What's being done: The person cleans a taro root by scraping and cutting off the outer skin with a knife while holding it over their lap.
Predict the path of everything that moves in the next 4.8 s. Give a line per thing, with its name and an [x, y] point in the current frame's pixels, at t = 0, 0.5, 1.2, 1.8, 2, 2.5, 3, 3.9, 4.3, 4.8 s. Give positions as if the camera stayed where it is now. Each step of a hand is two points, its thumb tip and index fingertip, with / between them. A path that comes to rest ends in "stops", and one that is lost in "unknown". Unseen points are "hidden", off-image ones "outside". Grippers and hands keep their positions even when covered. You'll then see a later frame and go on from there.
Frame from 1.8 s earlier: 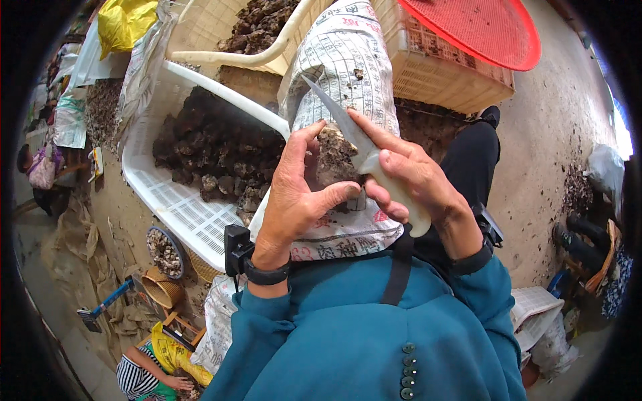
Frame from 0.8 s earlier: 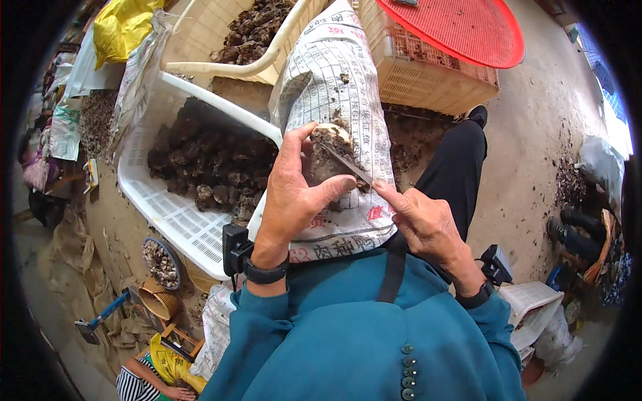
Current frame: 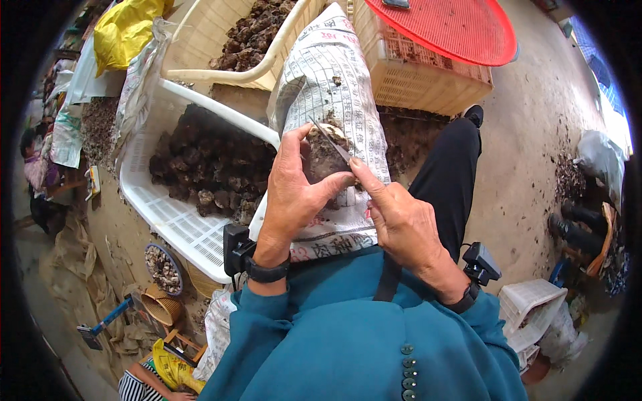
muddy brown taro root: [328, 154] [324, 157] [308, 160] [303, 160] [303, 160] [304, 160] [308, 163] [317, 169] [320, 170] [321, 163]
pointed knife with pale handle: [357, 168] [366, 171] [368, 185] [367, 196] [366, 194] [344, 170] [360, 182] [343, 162] [356, 171] [345, 149]
left hand: [349, 177]/[313, 128] [342, 180]/[309, 131] [328, 182]/[300, 137] [307, 179]/[302, 136] [308, 179]/[302, 136] [313, 179]/[304, 138] [320, 185]/[305, 139] [342, 197]/[310, 139] stops
right hand: [372, 206]/[356, 162] [389, 202]/[370, 164] [379, 212]/[362, 167] [388, 190]/[352, 171] [386, 188]/[351, 168] [361, 163]/[326, 143] [380, 179]/[347, 155] [352, 156]/[324, 131] [376, 172]/[341, 142] [372, 190]/[340, 134]

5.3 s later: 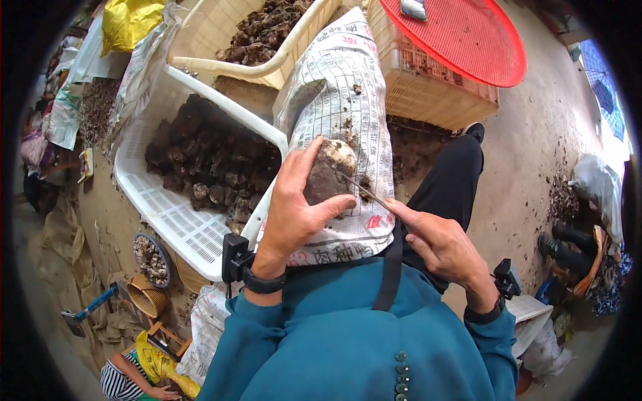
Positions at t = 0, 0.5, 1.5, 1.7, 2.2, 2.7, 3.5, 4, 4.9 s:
pointed knife with pale handle: [389, 209] [382, 217] [385, 223] [376, 217] [377, 216] [372, 213] [374, 207] [382, 212] [371, 201]
right hand: [408, 239]/[390, 200] [392, 245]/[379, 206] [396, 250]/[380, 211] [391, 250]/[375, 208] [392, 252]/[380, 210] [385, 248]/[374, 202] [387, 242]/[377, 198] [397, 239]/[380, 201] [379, 225]/[364, 184]

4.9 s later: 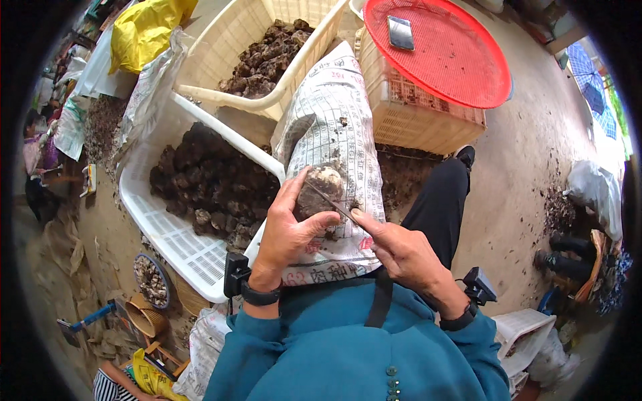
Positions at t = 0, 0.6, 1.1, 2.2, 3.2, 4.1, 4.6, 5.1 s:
pointed knife with pale handle: [361, 225] [351, 209] [368, 228] [351, 201] [347, 204] [370, 230] [370, 230] [363, 223]
left hand: [342, 220]/[309, 171] [349, 221]/[315, 169] [321, 208]/[303, 170] [324, 210]/[306, 172] [333, 218]/[310, 178] [330, 215]/[308, 174] stops
right hand: [370, 247]/[354, 209] [361, 218]/[352, 178] [384, 236]/[362, 203] [368, 200]/[337, 178] [368, 214]/[334, 184] [387, 250]/[364, 217] [386, 251]/[364, 219] [382, 251]/[361, 217]

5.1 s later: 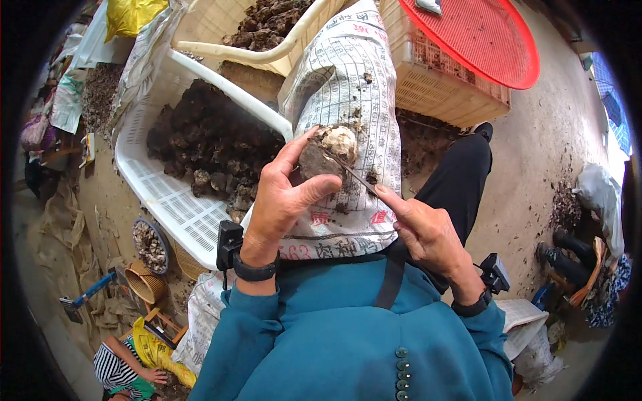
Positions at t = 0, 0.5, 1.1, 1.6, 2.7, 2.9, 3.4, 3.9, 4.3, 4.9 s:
pointed knife with pale handle: [379, 194] [366, 176] [374, 196] [373, 193] [363, 169] [356, 165] [381, 187] [370, 178] [368, 172] [380, 185]
left hand: [341, 182]/[318, 132] [349, 175]/[323, 134] [317, 160]/[322, 133] [315, 161]/[320, 131] [339, 175]/[325, 138] [341, 177]/[323, 137] [337, 171]/[324, 131] [340, 163]/[326, 131] [353, 156]/[337, 137] [348, 177]/[321, 135]
right hand: [396, 227]/[378, 188] [380, 206]/[361, 168] [391, 204]/[366, 166] [387, 200]/[363, 162] [388, 191]/[349, 147] [376, 188]/[341, 141] [402, 220]/[376, 188] [385, 213]/[367, 173] [372, 208]/[372, 159] [401, 221]/[379, 182]

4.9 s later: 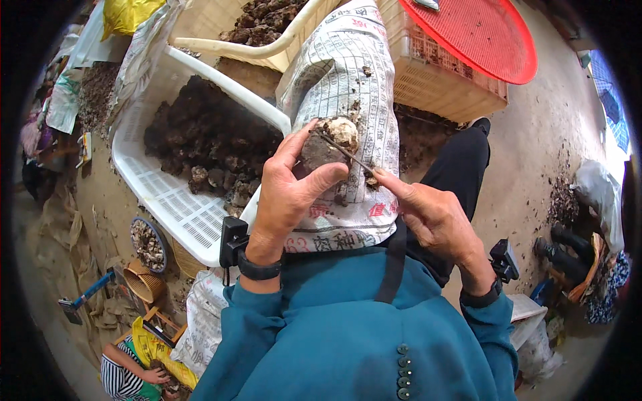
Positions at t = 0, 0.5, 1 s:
pointed knife with pale handle: [379, 177] [368, 163] [386, 174]
left hand: [348, 168]/[320, 128] [351, 154]/[323, 126] [356, 174]/[318, 126]
right hand: [400, 213]/[379, 174] [377, 199]/[364, 158] [390, 204]/[385, 158]

